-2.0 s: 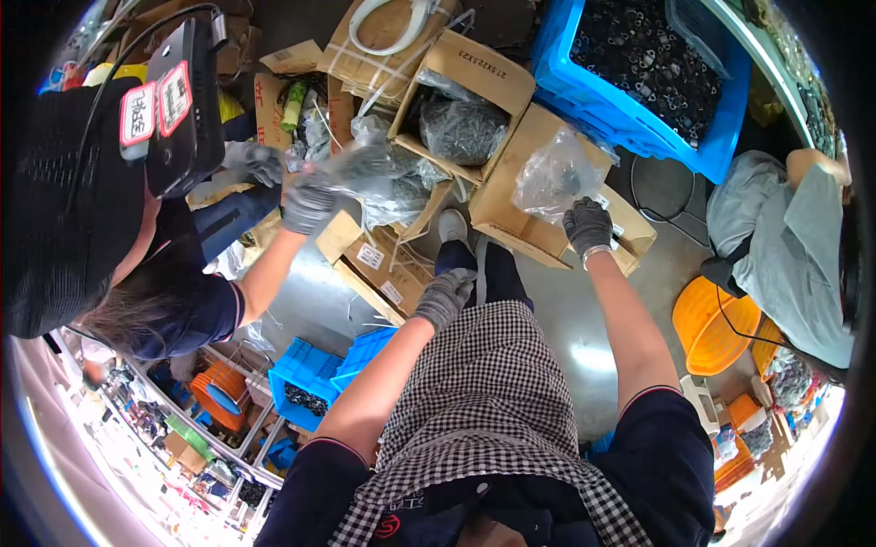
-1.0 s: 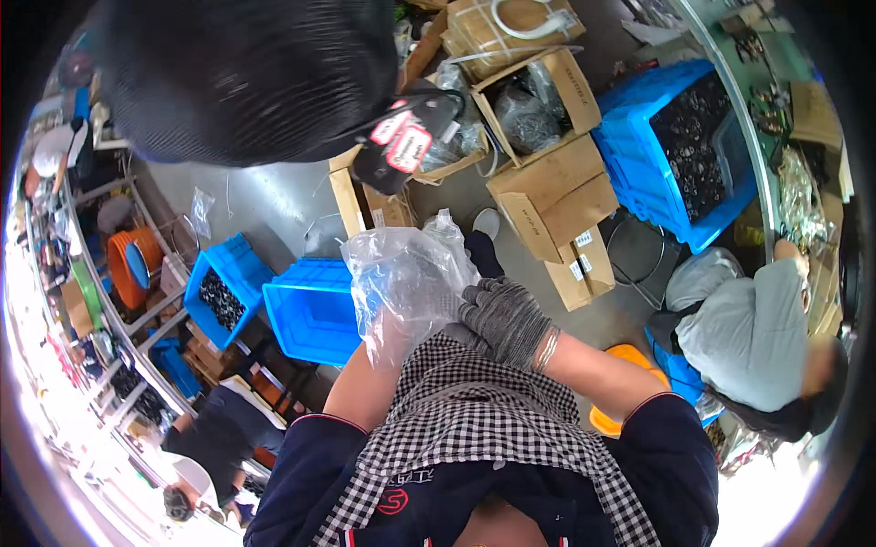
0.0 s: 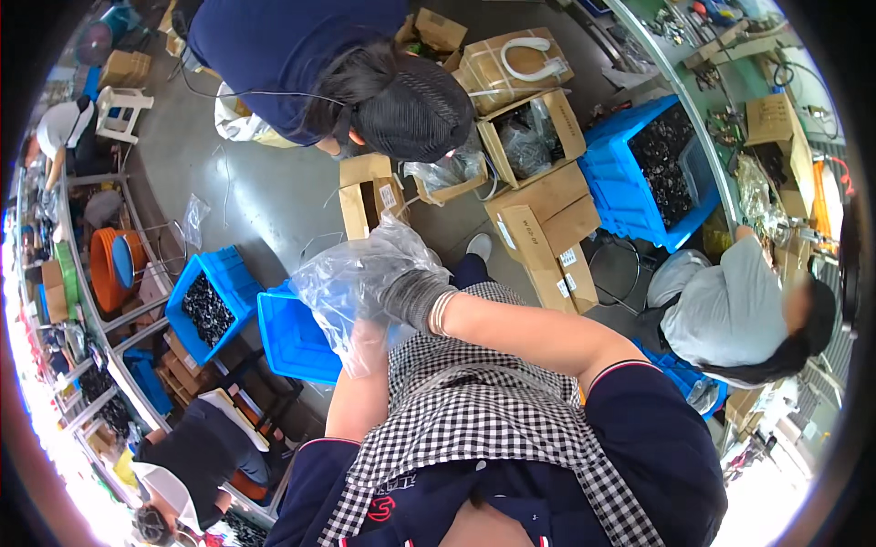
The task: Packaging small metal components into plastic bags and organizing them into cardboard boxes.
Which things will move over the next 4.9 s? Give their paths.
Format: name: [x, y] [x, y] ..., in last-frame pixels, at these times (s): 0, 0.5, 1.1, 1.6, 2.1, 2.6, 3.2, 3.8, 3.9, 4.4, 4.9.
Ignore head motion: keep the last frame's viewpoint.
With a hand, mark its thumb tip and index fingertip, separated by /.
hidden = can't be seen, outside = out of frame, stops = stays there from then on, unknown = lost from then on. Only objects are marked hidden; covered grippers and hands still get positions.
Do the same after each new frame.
small clear plastic bag: [363, 284] [374, 270] [432, 262] [420, 281] [423, 266] [434, 238] [415, 207] [365, 229] [356, 233] [356, 225] [461, 146]
plastic bag of dark metal pins: [463, 153] [463, 153] [458, 120] [463, 125] [456, 121] [456, 132] stops
left hand: [372, 273]/[370, 259] [404, 247]/[386, 230] [438, 193]/[445, 186] [415, 254]/[424, 249] [418, 212]/[425, 204] [462, 250]/[460, 230] [406, 182]/[425, 167] [351, 202]/[366, 181] [372, 203]/[370, 188] [368, 191]/[361, 171] [361, 132]/[367, 109]
right hand: [372, 277]/[366, 275] [432, 322]/[428, 314] [459, 119]/[462, 110] [423, 140]/[425, 131] [448, 111]/[457, 102] [472, 171]/[470, 166] [416, 256]/[412, 215] [381, 238]/[392, 205] [382, 230]/[390, 213] [358, 197]/[354, 177] [399, 120]/[376, 99]

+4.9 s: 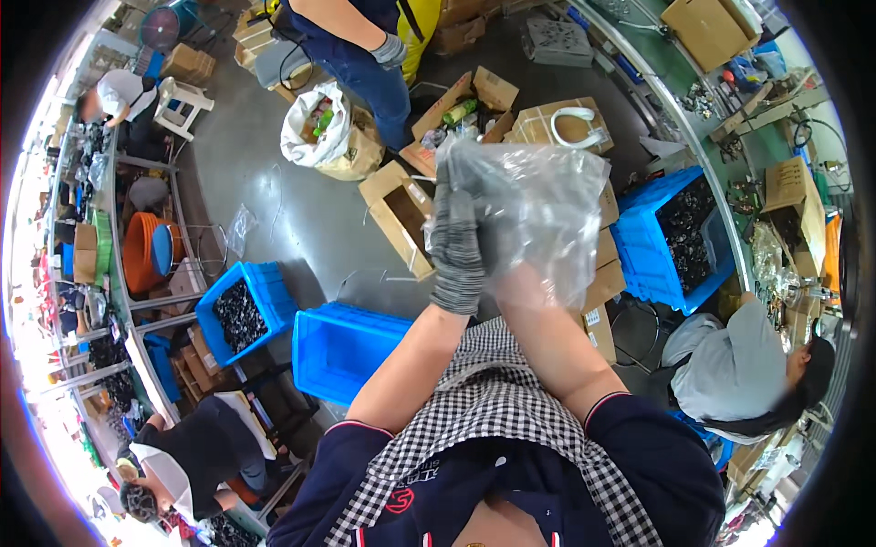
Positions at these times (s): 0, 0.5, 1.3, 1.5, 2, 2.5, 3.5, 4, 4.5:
small clear plastic bag: [527, 216] [534, 219] [497, 220] [487, 217] [489, 219] [450, 213] [406, 227] [361, 229] [328, 229]
handful of small dark metal parts: hidden hidden hidden hidden hidden [482, 265] [534, 204] [485, 194] [431, 199]
left hand: [454, 194]/[457, 174] [487, 201]/[470, 178] [433, 197]/[431, 199] [426, 200]/[427, 205] [424, 195]/[418, 198] [399, 196]/[396, 203] [373, 250]/[370, 248] [335, 255]/[333, 252] [303, 251]/[301, 248]
right hand: [485, 190]/[467, 168] [495, 185]/[482, 166] [488, 208]/[465, 196] [465, 223]/[457, 203] [493, 213]/[474, 205] [481, 233]/[471, 236] [534, 181]/[527, 183] [489, 167]/[479, 168] [438, 177]/[428, 178]

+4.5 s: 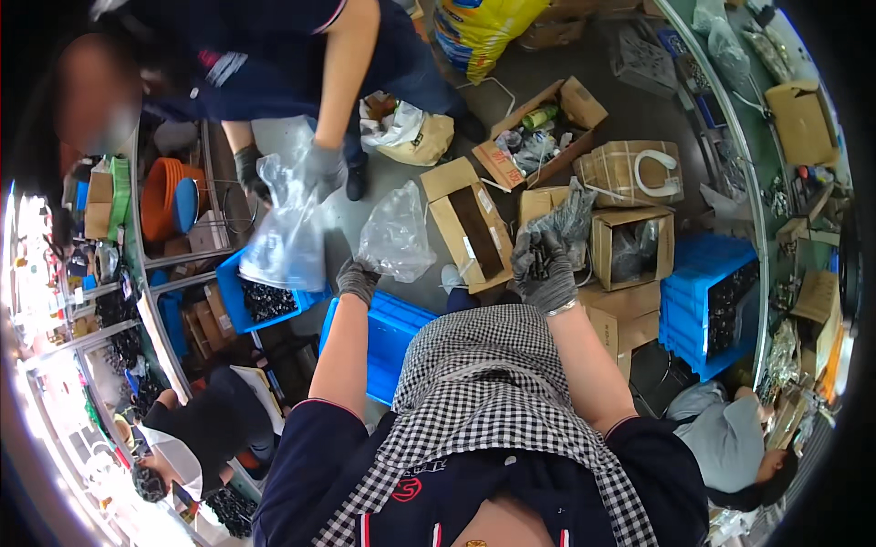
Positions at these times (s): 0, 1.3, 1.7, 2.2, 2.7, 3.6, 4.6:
small clear plastic bag: [396, 235] [359, 204] [389, 121] [398, 97] hidden hidden hidden
handful of small dark metal parts: [539, 258] [504, 279] [512, 264] [526, 265] [553, 274] [577, 276] [577, 198]
left hand: [363, 255]/[361, 251] [336, 219]/[339, 214] [414, 166]/[423, 167] [393, 95]/[385, 88] [518, 186]/[514, 179] [582, 193]/[577, 188] [560, 212]/[552, 210]
right hand: [550, 233]/[543, 236] [516, 252]/[507, 257] [528, 249]/[521, 250] [535, 257]/[531, 255] [566, 265]/[561, 261] [588, 269]/[583, 268] [574, 199]/[579, 200]

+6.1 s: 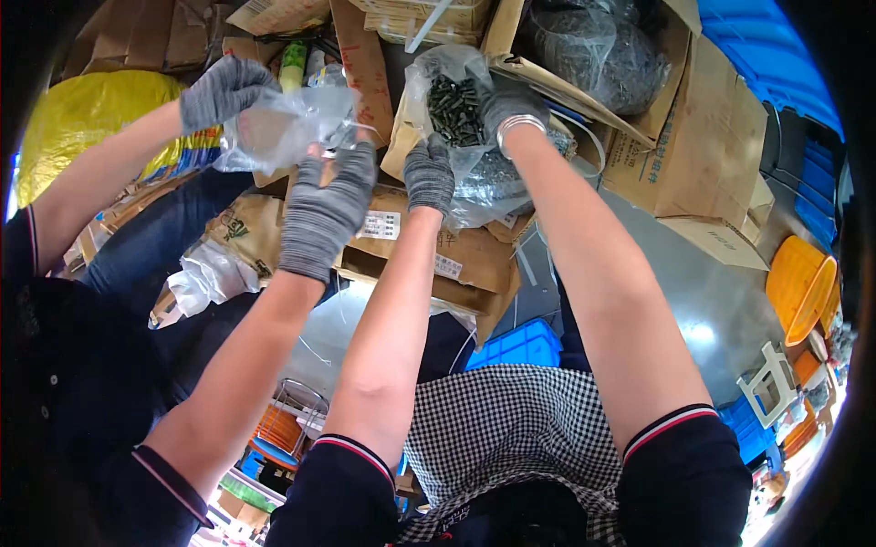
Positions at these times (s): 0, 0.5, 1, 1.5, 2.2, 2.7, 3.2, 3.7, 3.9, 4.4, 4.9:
plastic bag of dark metal pins: [454, 107] [506, 139] [462, 247] [511, 302] [525, 215] [463, 166] [469, 169] [475, 175] [476, 178] [470, 166] [472, 174]
left hand: [433, 138]/[436, 149] [481, 206]/[496, 178] [420, 308]/[413, 291] [465, 349]/[466, 345] [511, 243]/[510, 235] [467, 196]/[462, 192] [514, 202]/[439, 200] [508, 194]/[454, 171] [468, 187]/[436, 173] [445, 177]/[429, 172] [469, 186]/[445, 174]
right hand: [477, 89]/[497, 84] [536, 148]/[523, 134] [502, 275]/[496, 242] [544, 349]/[531, 315] [529, 219]/[505, 191] [472, 166]/[467, 155] [449, 149]/[448, 134] [464, 159]/[442, 138] [468, 156]/[447, 139] [443, 163]/[434, 142] [446, 157]/[442, 142]

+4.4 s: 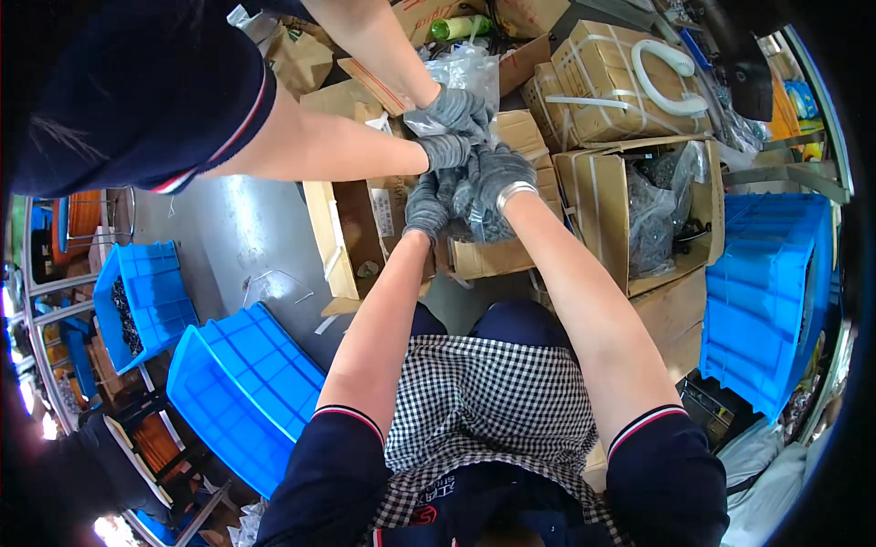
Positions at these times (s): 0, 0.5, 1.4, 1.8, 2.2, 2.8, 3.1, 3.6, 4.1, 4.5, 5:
plastic bag of dark metal pins: [465, 191] [460, 197] [450, 186] [456, 174] [456, 162] [467, 164] [464, 160] [469, 169] [456, 176] [470, 178] [479, 188]
left hand: [442, 176]/[431, 164] [452, 199]/[444, 176] [425, 172]/[456, 170] [455, 190]/[437, 164] [469, 203]/[436, 162] [469, 173]/[435, 160] [470, 168]/[462, 160] [455, 190]/[455, 175] [425, 184]/[423, 180] [456, 192]/[436, 176] [439, 190]/[418, 182]
right hand: [469, 159]/[476, 144] [474, 158]/[477, 152] [466, 150]/[464, 130] [469, 121]/[478, 87] [451, 176]/[463, 145] [508, 156]/[511, 159] [511, 152]/[513, 157] [516, 153]/[521, 159] [501, 155]/[513, 140] [485, 139]/[499, 128] [494, 149]/[506, 143]

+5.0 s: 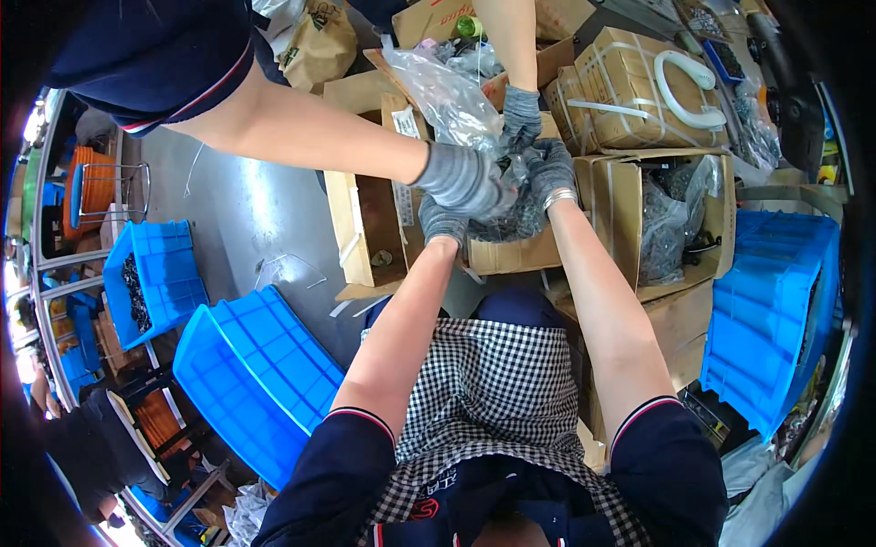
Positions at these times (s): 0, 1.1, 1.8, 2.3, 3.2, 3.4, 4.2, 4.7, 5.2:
plastic bag of dark metal pins: [504, 189] [491, 196] [482, 197] [482, 188] [500, 188] [499, 185] [490, 172] stops
left hand: [466, 187]/[445, 178] [449, 184]/[449, 165] [474, 182]/[452, 161] [476, 185]/[468, 168] [498, 180]/[484, 153] [504, 176]/[492, 156] [484, 158]/[474, 160] [463, 130]/[466, 133] [462, 181]/[456, 168]
right hand: [520, 152]/[532, 147] [519, 183]/[532, 172] [486, 205]/[523, 163] [491, 192]/[504, 160] [502, 182]/[496, 166] [512, 163]/[512, 156] [499, 176]/[491, 151] [496, 165]/[512, 151] [501, 159]/[525, 146]

